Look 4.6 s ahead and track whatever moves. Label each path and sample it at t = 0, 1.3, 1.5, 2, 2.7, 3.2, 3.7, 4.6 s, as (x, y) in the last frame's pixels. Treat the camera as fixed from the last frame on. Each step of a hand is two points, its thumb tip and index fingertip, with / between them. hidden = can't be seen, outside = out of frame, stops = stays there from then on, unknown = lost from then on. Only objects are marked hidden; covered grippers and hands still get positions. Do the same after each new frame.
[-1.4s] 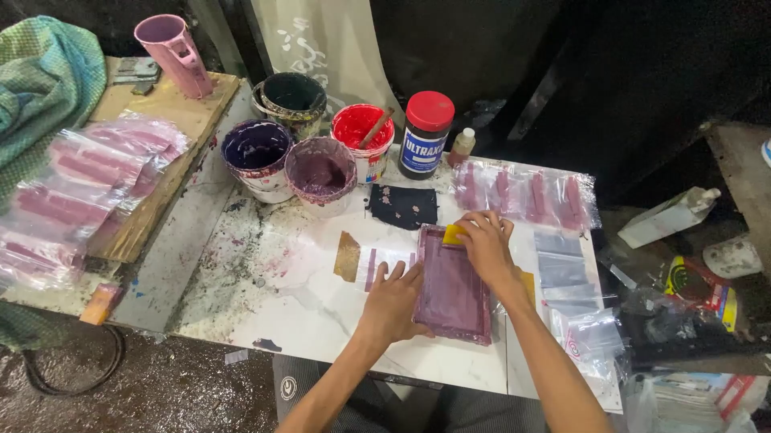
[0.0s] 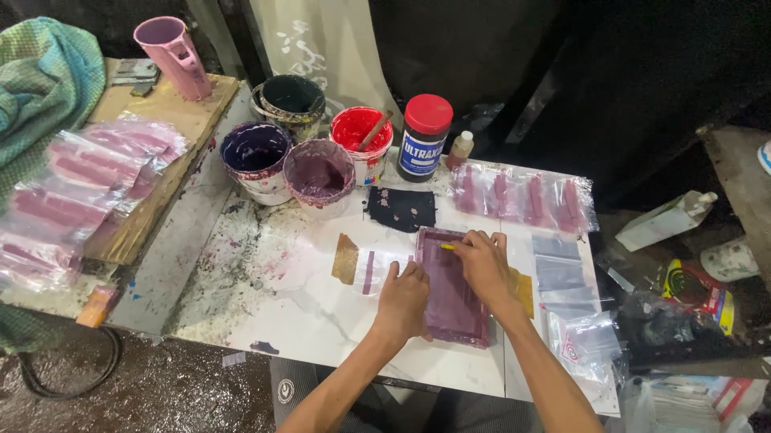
small yellow squeegee: (449, 245) (448, 247) (448, 277) (449, 244) (453, 247) (446, 285) (446, 244) (455, 268)
right hand: (456, 249)/(452, 255) (454, 255)/(447, 252) (455, 286)/(447, 284) (459, 248)/(450, 248) (465, 249)/(456, 251) (456, 291)/(447, 289) (457, 246)/(448, 247) (467, 272)/(458, 274)

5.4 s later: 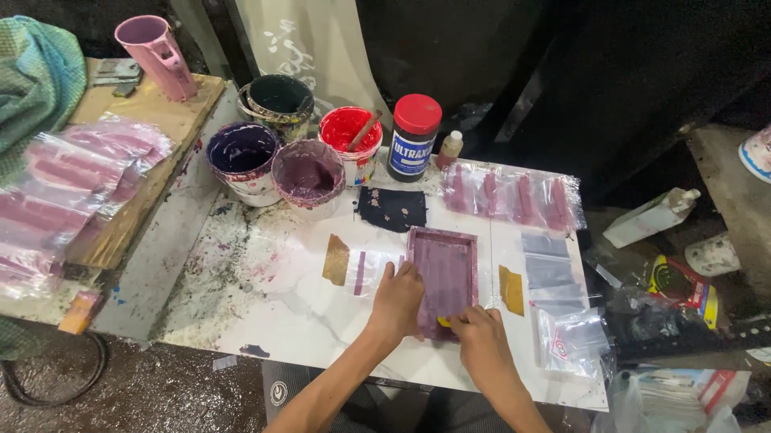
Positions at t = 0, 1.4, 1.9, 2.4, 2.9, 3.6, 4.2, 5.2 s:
small yellow squeegee: (445, 321) (433, 245) (423, 290) (431, 263) (422, 262) (444, 279) (437, 266) (445, 245)
right hand: (458, 326)/(448, 327) (442, 245)/(435, 246) (432, 293)/(423, 296) (442, 266)/(431, 266) (429, 264)/(422, 269) (455, 280)/(443, 292) (447, 269)/(440, 278) (454, 250)/(450, 253)

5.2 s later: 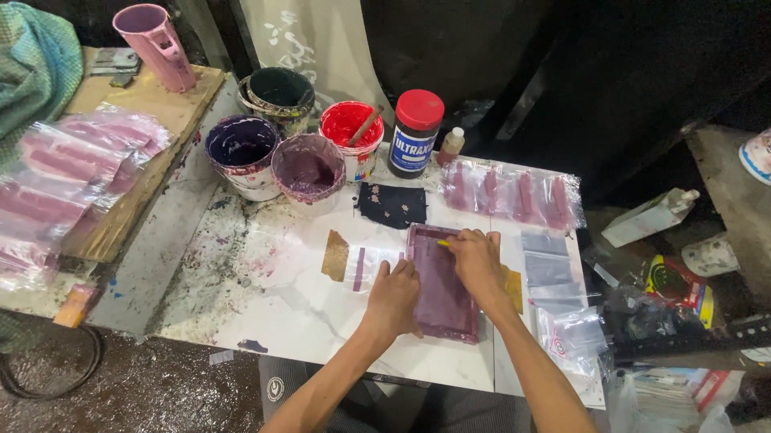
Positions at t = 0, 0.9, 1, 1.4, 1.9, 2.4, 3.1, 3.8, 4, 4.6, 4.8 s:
small yellow squeegee: (445, 243) (447, 260) (445, 242) (438, 279) (445, 271) (433, 263) (447, 250) (435, 312) (444, 293) (440, 236) (440, 233)
right hand: (453, 248)/(450, 251) (455, 263)/(450, 263) (454, 245)/(446, 246) (448, 284)/(439, 289) (453, 275)/(448, 277) (440, 265)/(437, 274) (454, 253)/(449, 259) (446, 314)/(436, 319) (456, 303)/(442, 294) (445, 239)/(439, 234) (443, 236)/(439, 232)

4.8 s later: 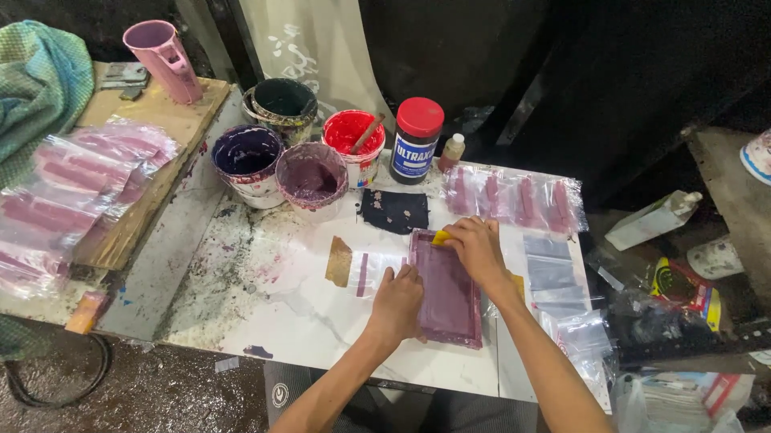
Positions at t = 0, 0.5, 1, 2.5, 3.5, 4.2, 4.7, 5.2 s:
small yellow squeegee: (442, 237) (457, 241) stops
purple-stained screen printing frame: (446, 287) (446, 287) (441, 287) (442, 285) (442, 285) (442, 285) (442, 286) (470, 284)
left hand: (424, 340)/(417, 290) (421, 335)/(415, 288) (376, 294)/(385, 284) (379, 288)/(383, 300) stops
right hand: (445, 240)/(441, 236) (488, 254)/(478, 246) (483, 297)/(484, 280) (471, 307)/(481, 278) (472, 306)/(479, 279) (473, 306)/(479, 279) (472, 304)/(482, 277) (504, 303)/(507, 278)

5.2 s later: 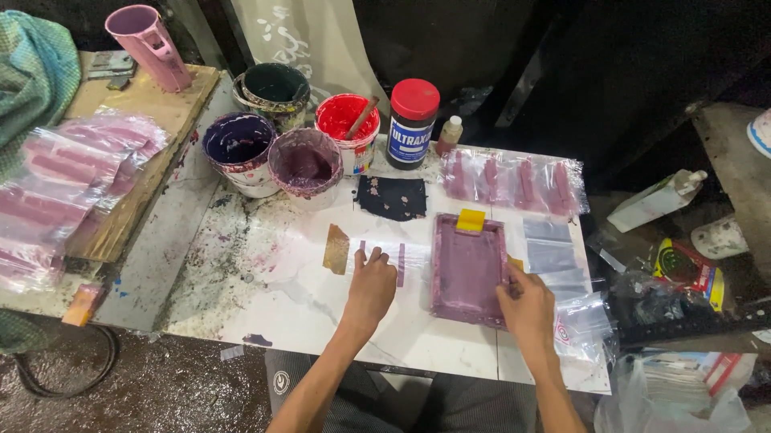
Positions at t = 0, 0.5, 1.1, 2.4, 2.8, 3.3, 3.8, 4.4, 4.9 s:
small yellow squeegee: (471, 220) (471, 220) (471, 220) (471, 220) (471, 220) (471, 220) (471, 220) (504, 224) (491, 231)
purple-stained screen printing frame: (469, 269) (485, 276) stops
left hand: (378, 278)/(384, 288) (374, 279)/(384, 291) (378, 280)/(385, 287) (378, 278)/(385, 286) (378, 277)/(385, 287) (378, 279)/(384, 288) (374, 270)/(383, 280) (472, 329)/(454, 274) (462, 329)/(453, 284)
right hand: (503, 288)/(507, 263) (519, 295)/(524, 270) (518, 297)/(523, 271) (517, 297)/(522, 269) (515, 297)/(522, 269) (516, 296)/(522, 268) (515, 297)/(523, 269) (496, 229)/(488, 209) (484, 240)/(480, 240)

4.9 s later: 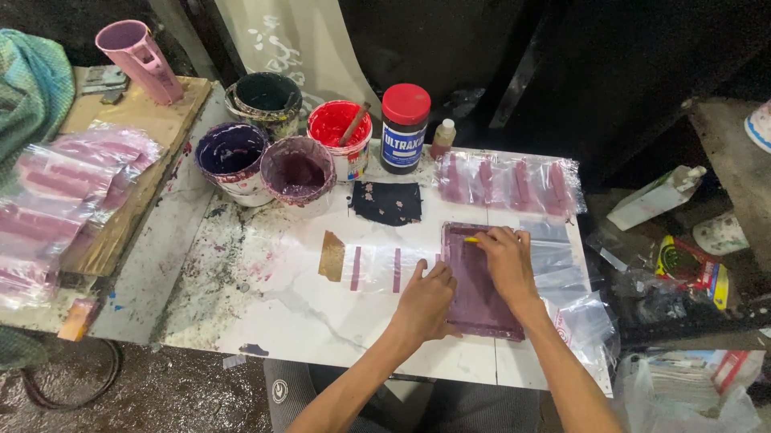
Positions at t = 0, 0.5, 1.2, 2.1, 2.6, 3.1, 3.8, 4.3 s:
small yellow squeegee: (472, 239) (470, 246) (474, 248) (471, 239) (474, 288) (473, 245) (470, 311) (480, 239)
right hand: (479, 243)/(475, 244) (480, 247)/(476, 249) (484, 252)/(475, 252) (482, 240)/(474, 244) (489, 294)/(477, 294) (487, 248)/(477, 252) (486, 313)/(475, 321) (493, 240)/(484, 244)

